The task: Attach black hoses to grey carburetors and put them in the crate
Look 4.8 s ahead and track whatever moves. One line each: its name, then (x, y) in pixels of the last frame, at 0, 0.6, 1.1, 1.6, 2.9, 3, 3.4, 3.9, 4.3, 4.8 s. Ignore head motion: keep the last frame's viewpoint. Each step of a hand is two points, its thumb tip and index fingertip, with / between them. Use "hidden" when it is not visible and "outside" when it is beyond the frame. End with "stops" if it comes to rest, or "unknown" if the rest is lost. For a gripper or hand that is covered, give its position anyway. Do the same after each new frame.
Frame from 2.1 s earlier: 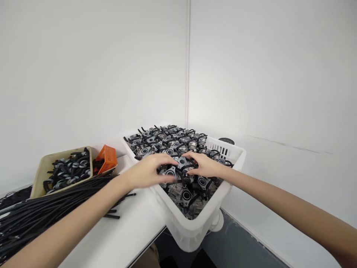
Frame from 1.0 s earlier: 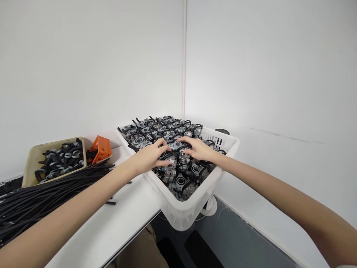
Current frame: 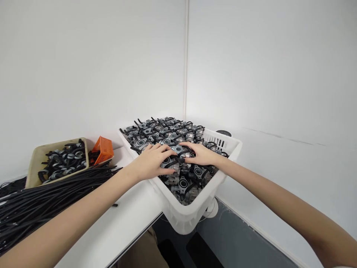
left hand: (175, 171)/(176, 156) (138, 164)/(139, 150) (124, 169)/(132, 159) (155, 152)/(158, 145) (155, 157)/(158, 146) (154, 155)/(158, 146) (152, 154)/(159, 144) (152, 157)/(162, 147) (151, 153)/(158, 142) (153, 157)/(160, 146)
right hand: (185, 159)/(178, 144) (187, 157)/(178, 143) (174, 172)/(163, 162) (175, 172)/(165, 160) (177, 178)/(167, 162) stops

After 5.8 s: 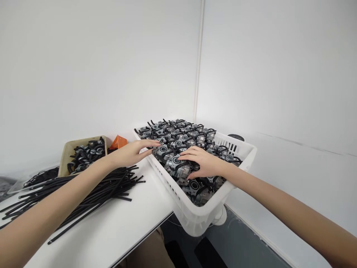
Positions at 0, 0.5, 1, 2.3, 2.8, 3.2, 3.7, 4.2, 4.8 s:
grey carburetor body: hidden hidden outside outside outside (24, 247) (14, 249) (25, 243) (20, 241)
left hand: (154, 151)/(161, 146) (90, 205)/(104, 189) outside outside (61, 256)/outside (69, 218)/(52, 231) (54, 231)/(64, 223) (63, 241)/(66, 221) (58, 237)/(59, 216)
right hand: (188, 179)/(177, 160) (188, 171)/(179, 153) outside (70, 203)/(67, 209) (72, 203)/(68, 209) (77, 196)/(75, 201) (86, 165)/(82, 165) (72, 166)/(68, 166) (56, 191)/(56, 187)

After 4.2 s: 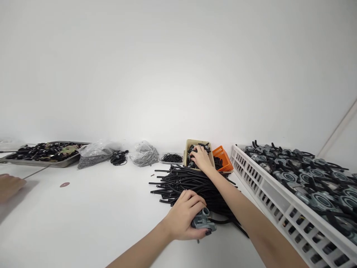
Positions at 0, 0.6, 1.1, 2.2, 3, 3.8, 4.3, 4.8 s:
grey carburetor body: (202, 220) (204, 217) (207, 214) (209, 216) stops
carburetor cap with black rubber elbow: hidden (205, 180) (209, 201) (208, 201) (207, 198) (209, 197) (213, 202) (209, 200)
left hand: (208, 232)/(208, 213) (204, 225)/(204, 205) (203, 226)/(206, 201) (205, 223)/(206, 203) (203, 222)/(203, 206) (205, 222)/(205, 202) (206, 224)/(207, 201) (204, 222)/(205, 202)
right hand: (192, 157)/(190, 156) (208, 181)/(205, 177) (216, 205)/(208, 202) (212, 207)/(206, 206) (212, 211)/(200, 197) (209, 210)/(195, 193) (221, 208)/(224, 210) (210, 201)/(214, 201)

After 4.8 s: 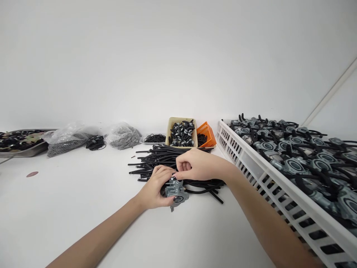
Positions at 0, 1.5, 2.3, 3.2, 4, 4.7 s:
right hand: (177, 178)/(183, 177) (176, 167)/(181, 170) (185, 176)/(175, 179) (187, 176)/(182, 173) (180, 182)/(180, 184) (190, 178)/(196, 182)

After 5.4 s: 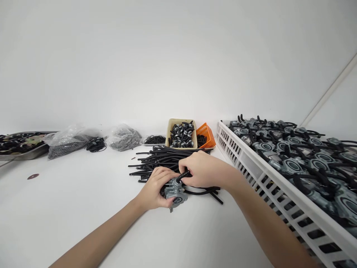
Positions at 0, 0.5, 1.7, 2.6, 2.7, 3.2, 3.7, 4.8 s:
right hand: (187, 179)/(187, 178) (179, 179)/(183, 182) (189, 175)/(174, 184) (172, 187)/(176, 180) (172, 186)/(176, 180) (184, 180)/(174, 184) (177, 180)/(175, 180) (188, 173)/(178, 171)

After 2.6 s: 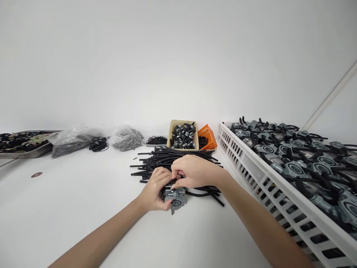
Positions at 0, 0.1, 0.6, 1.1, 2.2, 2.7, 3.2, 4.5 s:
grey carburetor body: (175, 197) (175, 197) (175, 194) (174, 194) (174, 195) (183, 209) (186, 215) (147, 159)
carburetor cap with black rubber elbow: (179, 179) (179, 179) (182, 178) (177, 178) (183, 180) (205, 223) (209, 235) (136, 139)
left hand: (175, 199)/(180, 179) (175, 199)/(180, 178) (177, 199)/(179, 182) (175, 196)/(176, 181) (174, 200)/(179, 179) (187, 246)/(193, 191) (191, 240)/(194, 197) (142, 158)/(145, 149)
right hand: (174, 187)/(178, 181) (173, 187)/(178, 180) (185, 181)/(176, 185) (179, 181)/(176, 181) (190, 174)/(180, 172) (190, 158)/(186, 157) (182, 159)/(182, 159) (180, 181)/(180, 181)

